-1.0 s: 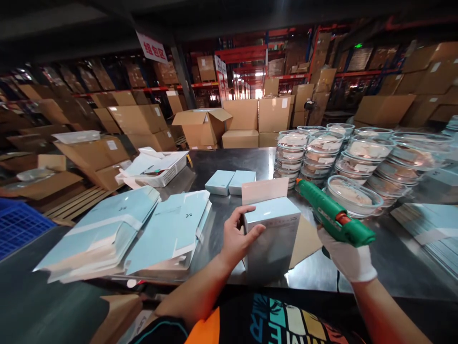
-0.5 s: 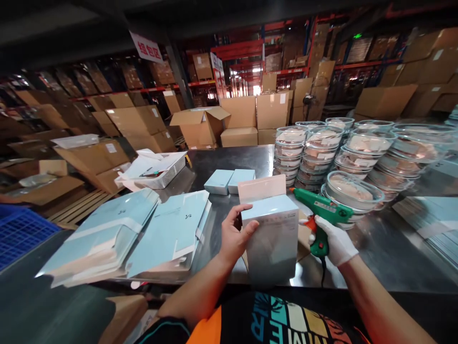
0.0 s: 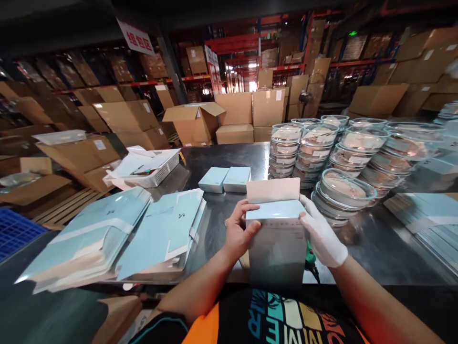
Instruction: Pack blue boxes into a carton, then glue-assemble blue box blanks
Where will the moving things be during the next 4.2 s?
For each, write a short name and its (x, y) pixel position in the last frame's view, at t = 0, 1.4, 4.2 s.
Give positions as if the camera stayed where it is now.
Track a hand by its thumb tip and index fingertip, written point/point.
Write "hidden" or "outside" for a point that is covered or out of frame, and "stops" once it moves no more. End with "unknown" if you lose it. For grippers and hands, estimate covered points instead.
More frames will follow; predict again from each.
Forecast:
light blue product box: (276, 239) (237, 174) (267, 242)
round lidded glass container: (347, 189) (344, 192) (262, 231)
left hand: (259, 221)/(257, 209) (222, 195)/(194, 173) (255, 262)/(246, 226)
right hand: (300, 209)/(291, 193) (349, 200)/(354, 190) (284, 248)/(291, 219)

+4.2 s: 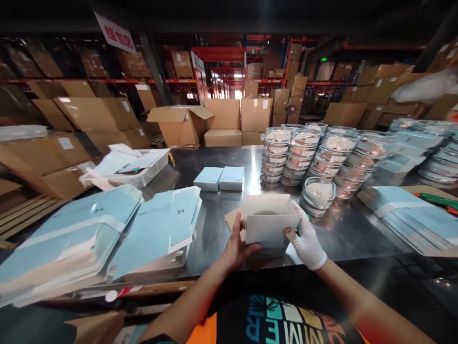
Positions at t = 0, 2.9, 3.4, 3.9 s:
translucent glue stick: hidden hidden (108, 217) (380, 203)
translucent glue stick: hidden hidden (119, 220) (436, 201)
right hand: (286, 226)/(289, 204) (273, 241)/(286, 213) (294, 239)/(293, 206) (358, 197)/(330, 198)

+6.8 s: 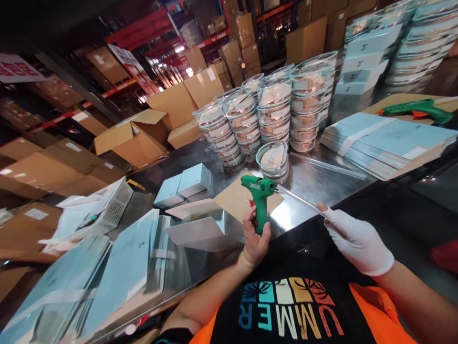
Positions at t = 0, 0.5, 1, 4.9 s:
green hot glue gun: (259, 194) (274, 194) (282, 199) hidden
translucent glue stick: (315, 207) (337, 219) (360, 231) hidden
left hand: (266, 224)/(254, 208) (272, 226)/(275, 217) (280, 237)/(283, 224) (196, 224)/(193, 214)

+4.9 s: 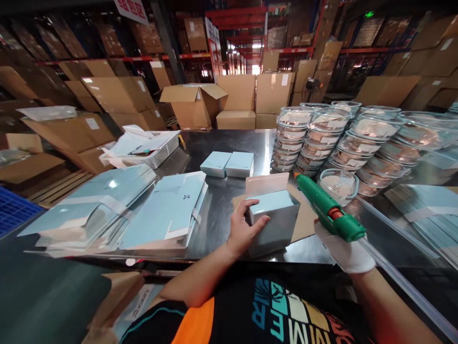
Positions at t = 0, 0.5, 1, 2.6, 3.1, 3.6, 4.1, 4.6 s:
light blue product box: (272, 220) (274, 220) (268, 218) hidden (258, 165) (252, 163) stops
green hot glue gun: hidden (321, 208) hidden (302, 216) stops
translucent glue stick: hidden (406, 284) hidden (354, 222) stops
closed light blue box: (240, 163) (240, 163) (240, 163) (240, 163) (234, 163) (228, 163) stops
closed light blue box: (215, 163) (215, 163) (215, 163) (215, 163) (215, 163) (203, 162) stops
left hand: (268, 215)/(258, 203) (270, 218)/(260, 205) (254, 206)/(249, 197) (226, 198)/(225, 172) unknown

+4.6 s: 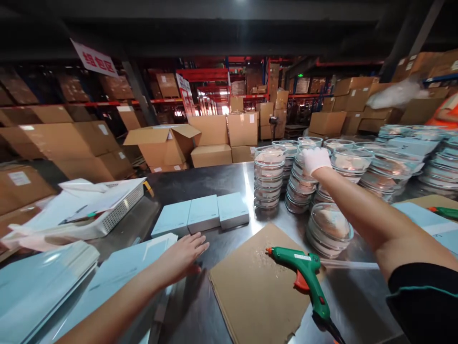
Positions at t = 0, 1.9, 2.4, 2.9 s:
light blue box blank: (122, 287) outside hidden hidden
left hand: (194, 270)/(208, 247) (102, 300)/(73, 311) (157, 296)/(170, 284) outside/(232, 269)
right hand: (306, 158)/(305, 156) (270, 191)/(272, 183) (249, 279)/(240, 242) (283, 284)/(267, 235)

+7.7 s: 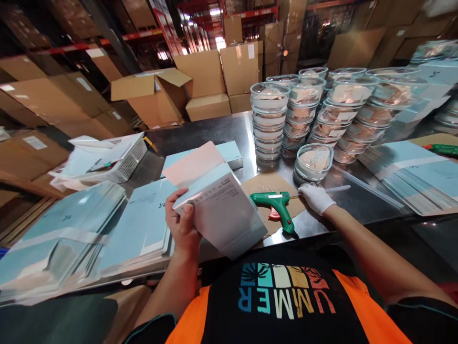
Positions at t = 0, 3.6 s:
translucent glue stick: (322, 191) (333, 199)
light blue box blank: (218, 205) (246, 206)
left hand: (192, 202)/(184, 193) (222, 197)/(223, 184)
right hand: (302, 195)/(301, 198) (266, 170)/(263, 159)

